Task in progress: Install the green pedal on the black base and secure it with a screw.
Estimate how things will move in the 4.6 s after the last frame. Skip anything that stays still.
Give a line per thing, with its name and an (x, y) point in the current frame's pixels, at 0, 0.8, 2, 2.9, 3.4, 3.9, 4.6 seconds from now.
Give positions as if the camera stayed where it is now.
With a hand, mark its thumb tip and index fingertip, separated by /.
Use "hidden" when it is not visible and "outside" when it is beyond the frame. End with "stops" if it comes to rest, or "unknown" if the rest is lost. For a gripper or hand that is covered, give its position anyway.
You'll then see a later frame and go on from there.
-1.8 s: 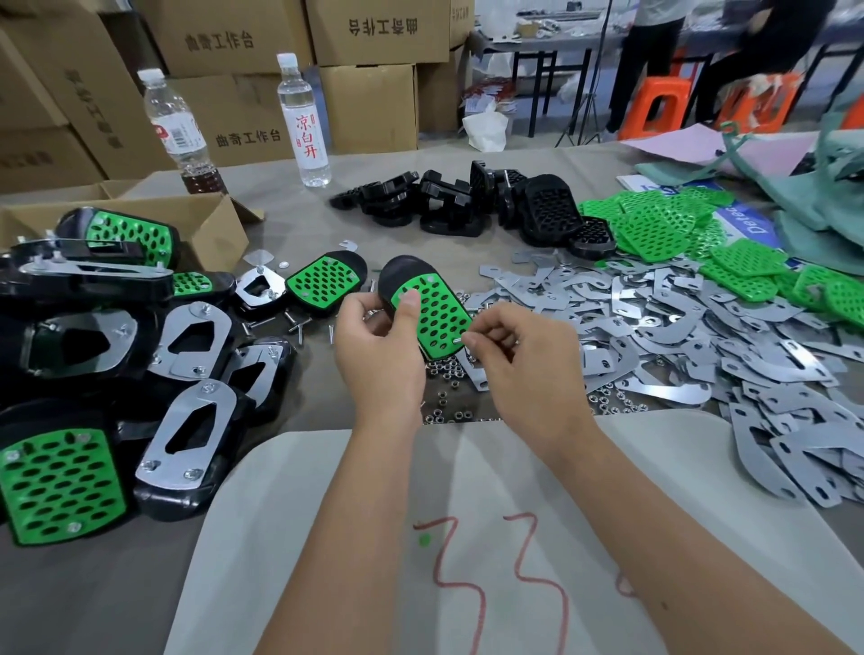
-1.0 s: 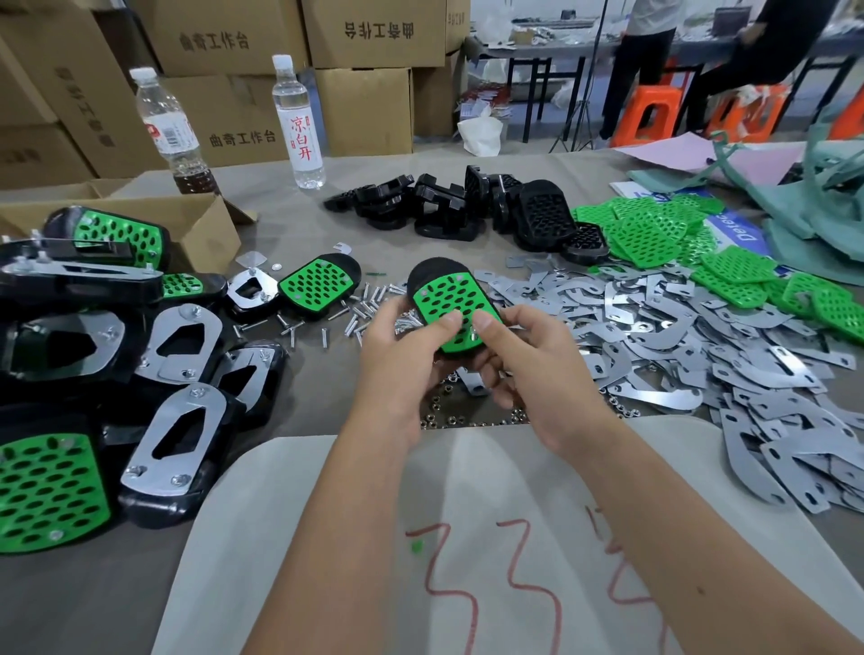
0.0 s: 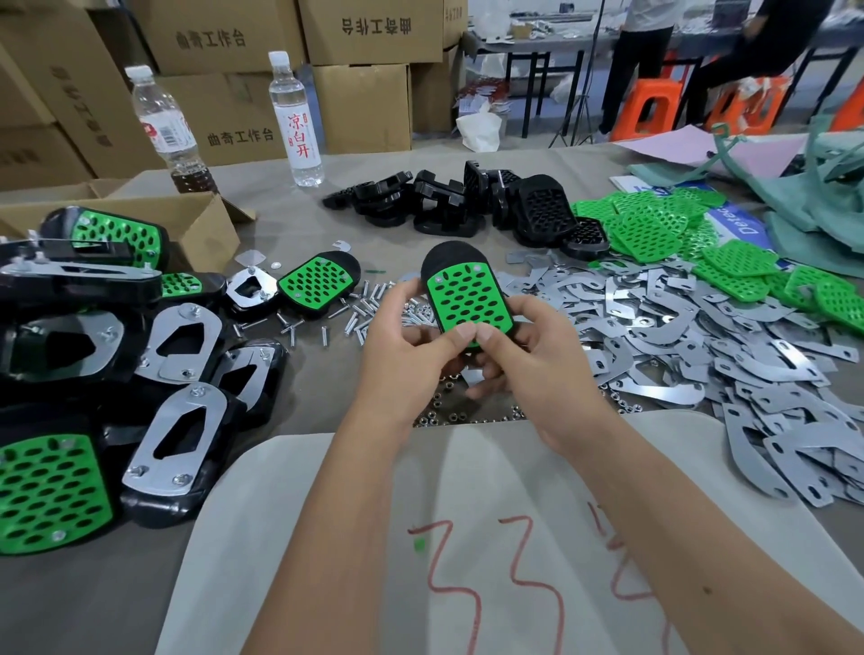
black pedal base with green perforated pad: (466, 296) (477, 295) (619, 343) (487, 333) (481, 330) (484, 327) (494, 328)
curved silver metal plate: hidden hidden (777, 330) (517, 342) (508, 341) (515, 328) (526, 329)
left hand: (470, 328)/(438, 285) (472, 303)/(465, 300) (627, 358)/(627, 345) (485, 357)/(498, 312) (482, 352)/(488, 302) (513, 350)/(499, 305) (522, 352)/(504, 307)
right hand: (479, 329)/(482, 313) (487, 334)/(495, 302) (793, 318)/(808, 335) (505, 317)/(525, 317) (502, 322)/(510, 340) (511, 304)/(520, 346) (522, 302)/(532, 351)

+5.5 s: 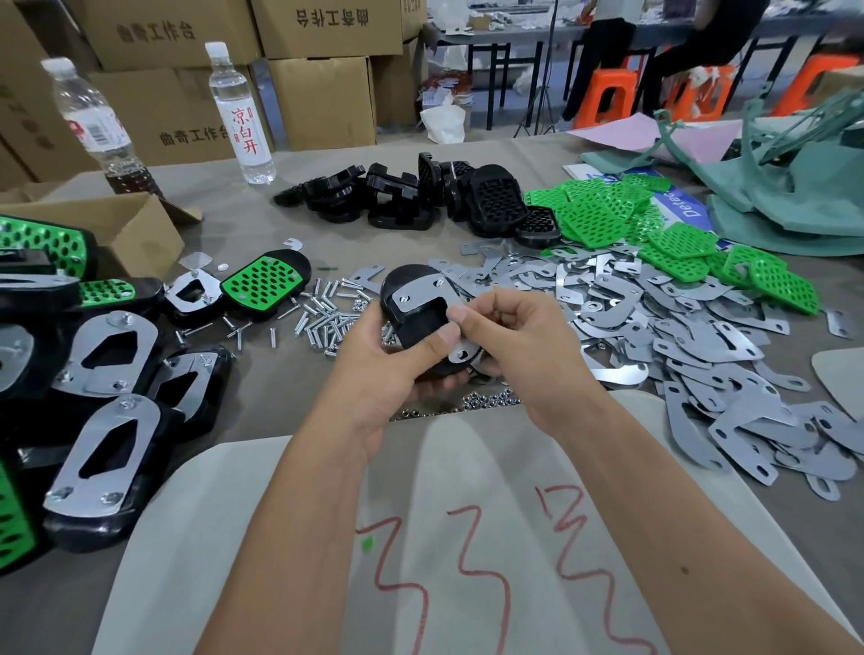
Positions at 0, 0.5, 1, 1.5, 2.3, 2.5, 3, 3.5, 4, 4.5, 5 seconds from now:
black pedal base with green perforated pad: (428, 319) (436, 325) (440, 317) (452, 322) (446, 323) (447, 322) (442, 320) (423, 329) (430, 333) (422, 313) (438, 325)
curved silver metal plate: (450, 304) (457, 307) (460, 303) (465, 296) (467, 304) (468, 304) (462, 302) (446, 312) (456, 338) (444, 329) (463, 335)
left hand: (455, 327)/(437, 302) (454, 356)/(441, 313) (462, 345)/(449, 292) (464, 327)/(463, 303) (458, 336)/(453, 300) (464, 340)/(452, 301) (454, 316)/(451, 297) (437, 309)/(426, 301) (446, 320)/(429, 305) (445, 326)/(419, 304) (437, 321)/(423, 313)
right hand: (448, 310)/(459, 329) (457, 311)/(473, 336) (459, 306)/(475, 331) (468, 296)/(488, 330) (464, 309)/(466, 339) (465, 311)/(470, 340) (457, 307)/(457, 332) (438, 324)/(455, 344) (452, 319)/(449, 301) (454, 324)/(443, 300) (462, 312)/(447, 303)

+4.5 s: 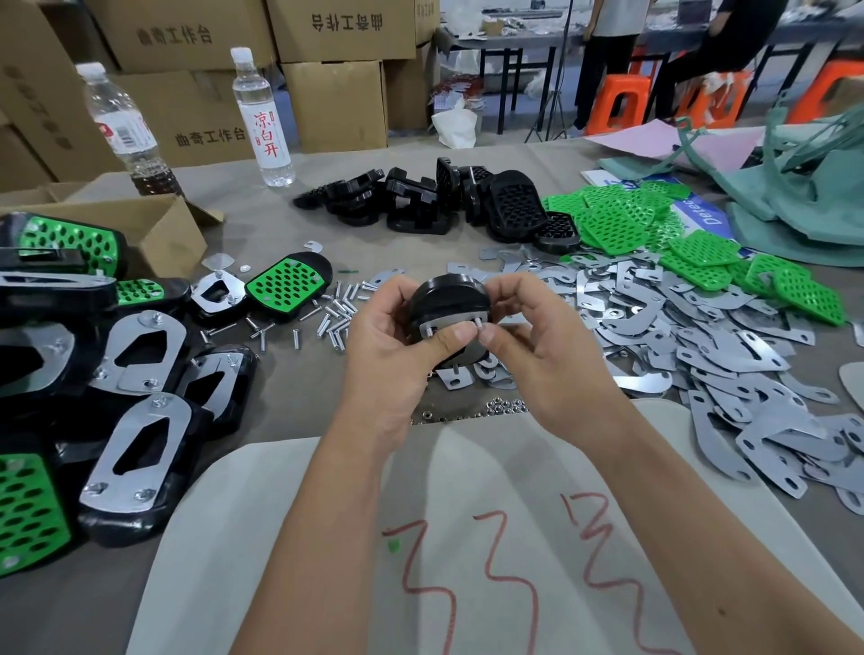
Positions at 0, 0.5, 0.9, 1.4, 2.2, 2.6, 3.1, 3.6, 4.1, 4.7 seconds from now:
black pedal base with green perforated pad: (450, 317) (463, 330) (461, 331) (468, 340) (461, 311) (461, 308) (485, 309) (471, 319) (490, 334) (509, 347)
curved silver metal plate: (471, 334) (488, 340) (487, 343) (493, 353) hidden hidden hidden hidden hidden hidden
left hand: (472, 331)/(446, 308) (463, 325)/(449, 318) (465, 328)/(445, 315) (468, 333)/(445, 330) (454, 350)/(438, 281) (443, 342)/(443, 300) (446, 310)/(450, 308) (441, 341)/(431, 316) (460, 352)/(451, 318) (481, 367)/(487, 341)
right hand: (481, 329)/(470, 305) (487, 317)/(472, 308) (485, 321)/(469, 313) (476, 331)/(475, 318) (496, 347)/(479, 321) (492, 332)/(488, 291) (515, 340)/(500, 315) (538, 328)/(520, 262) (520, 292)/(520, 314) (519, 303)/(527, 318)

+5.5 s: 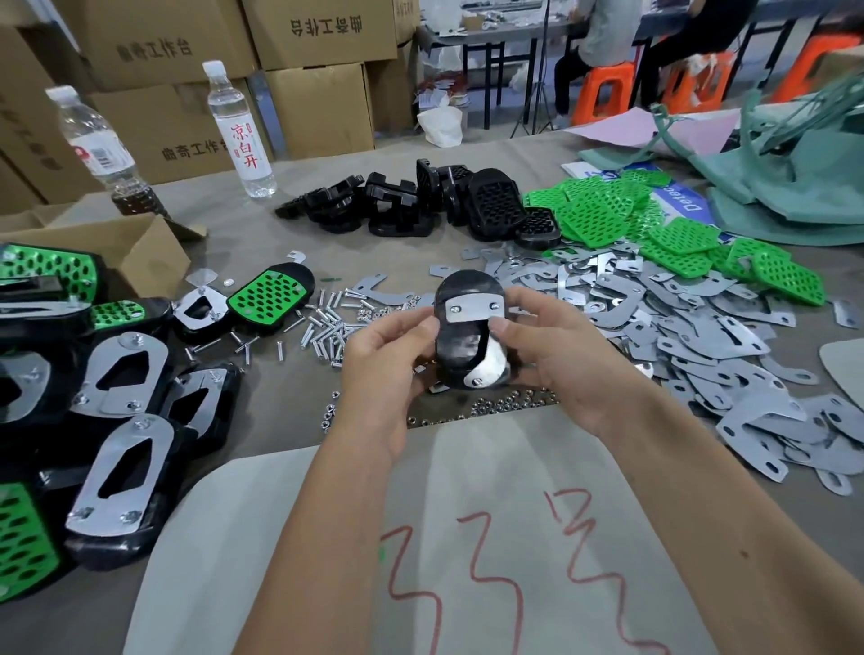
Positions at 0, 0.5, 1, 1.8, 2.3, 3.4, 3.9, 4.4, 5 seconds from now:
black pedal base with green perforated pad: (471, 330) (462, 335) (528, 297) (606, 285) (476, 325) (444, 318) (347, 323) (414, 357) (422, 367)
curved silver metal plate: (493, 338) (486, 345) (545, 304) (621, 292) (498, 333) (467, 326) (366, 309) (436, 357) (443, 367)
curved silver metal plate: hidden hidden hidden hidden (435, 340) (420, 332) (341, 333) (393, 366) (400, 378)
small steel nut: hidden hidden hidden hidden hidden hidden hidden (456, 322) (440, 335)
left hand: (433, 327)/(440, 318) (447, 329)/(446, 322) (474, 346)/(456, 326) (511, 325)/(501, 339) (436, 340)/(445, 341) (430, 317)/(438, 314) (341, 308)/(316, 330) (421, 333)/(404, 332) (433, 344)/(413, 344)
right hand: (489, 323)/(476, 312) (480, 331)/(474, 327) (545, 292)/(534, 286) (623, 276)/(616, 279) (487, 314)/(488, 309) (465, 308)/(452, 298) (410, 419)/(407, 416) (451, 333)/(457, 314) (448, 347)/(441, 331)

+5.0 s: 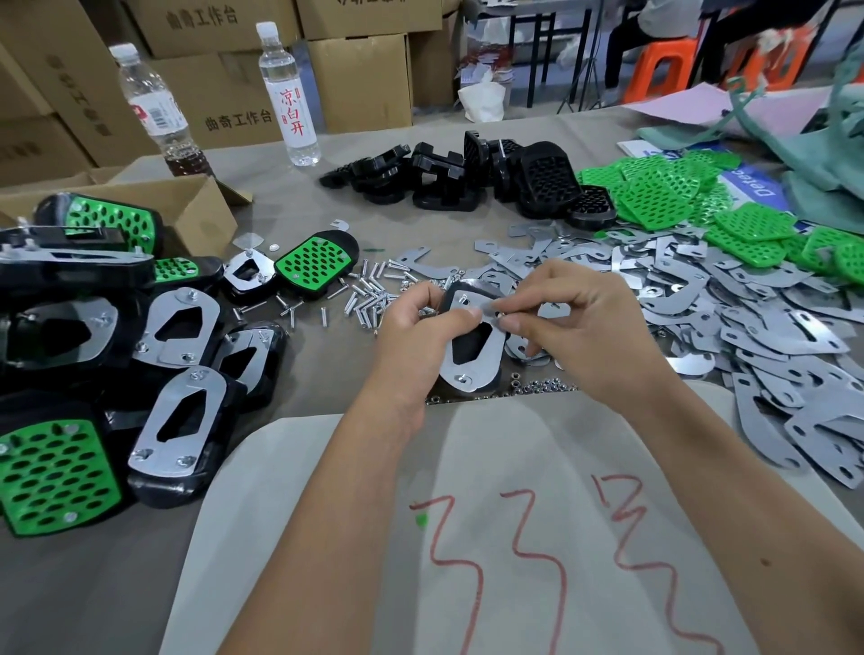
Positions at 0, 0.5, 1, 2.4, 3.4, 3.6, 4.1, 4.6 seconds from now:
black pedal base with green perforated pad: (471, 340) (477, 341) (466, 324) (460, 321) (472, 332) (379, 294) (366, 300) (445, 344)
curved silver metal plate: (493, 342) (499, 347) (487, 331) (483, 320) (496, 339) (402, 286) (386, 289) (470, 348)
curved silver metal plate: (448, 350) (451, 352) (441, 333) (442, 334) (461, 347) (370, 306) (347, 311) (416, 353)
small steel nut: (491, 309) (499, 314) (489, 290) (480, 290) hidden hidden hidden hidden
left hand: (484, 317)/(463, 316) (490, 319)/(475, 315) (465, 303)/(460, 306) (464, 301)/(447, 303) (488, 301)/(449, 320) (375, 267)/(350, 291) (356, 278)/(348, 285) (450, 330)/(435, 332)
right hand: (498, 322)/(493, 304) (497, 325)/(511, 314) (490, 319)/(486, 283) (550, 256)/(542, 314) (502, 298)/(514, 319) (467, 361)/(456, 357) (431, 388)/(431, 392) (476, 311)/(475, 288)

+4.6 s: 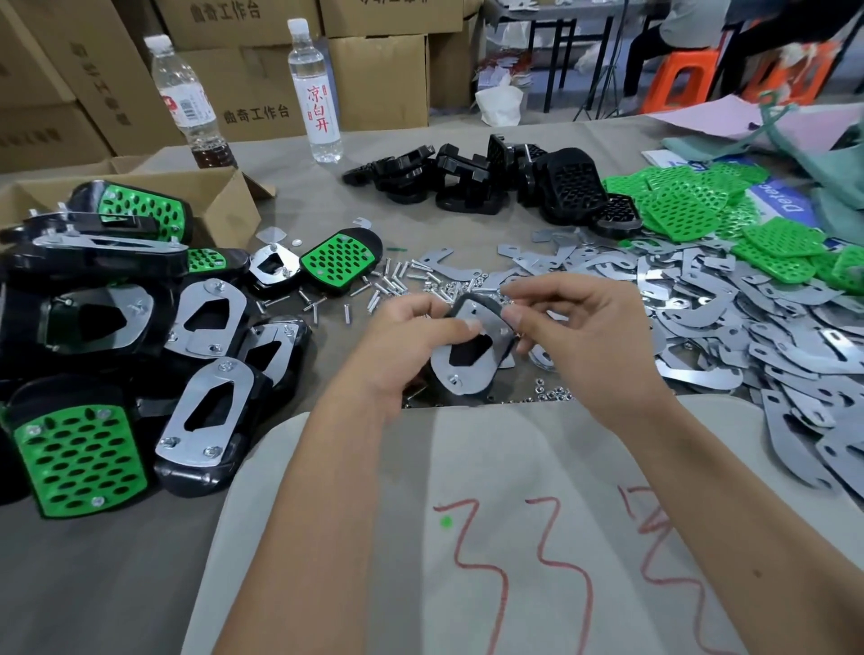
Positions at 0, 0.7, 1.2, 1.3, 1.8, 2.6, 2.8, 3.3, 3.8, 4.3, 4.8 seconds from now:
black pedal base with green perforated pad: (471, 346) (481, 368) (474, 367) (472, 365) (477, 368) (470, 355) (468, 351) (470, 348) (387, 276) (417, 292) (444, 296)
curved silver metal plate: (495, 351) (503, 376) (499, 374) (497, 372) (501, 375) (493, 364) (492, 358) (494, 353) (395, 268) (440, 282) (471, 292)
curved silver metal plate: (441, 354) (451, 363) (438, 358) (436, 356) (443, 359) (437, 347) (433, 343) (434, 341) (366, 266) (397, 291) (433, 299)
small steel nut: (506, 301) (495, 325) (492, 322) (492, 323) (494, 326) (488, 320) (486, 312) (483, 309) (432, 289) (387, 272) (429, 273)
left hand: (477, 332)/(461, 334) (500, 342)/(482, 342) (482, 334)/(478, 339) (480, 334)/(478, 338) (483, 335)/(482, 340) (472, 321)/(470, 326) (472, 319)/(473, 322) (468, 316)/(473, 319) (363, 265)/(394, 270) (417, 307)/(423, 292) (461, 317)/(457, 300)
right hand: (506, 314)/(507, 291) (497, 336)/(505, 323) (492, 337)/(491, 312) (493, 337)/(487, 315) (488, 336)/(502, 324) (484, 343)/(483, 304) (494, 326)/(500, 310) (506, 299)/(496, 308) (488, 338)/(479, 326) (469, 362)/(468, 352) (481, 325)/(480, 320)

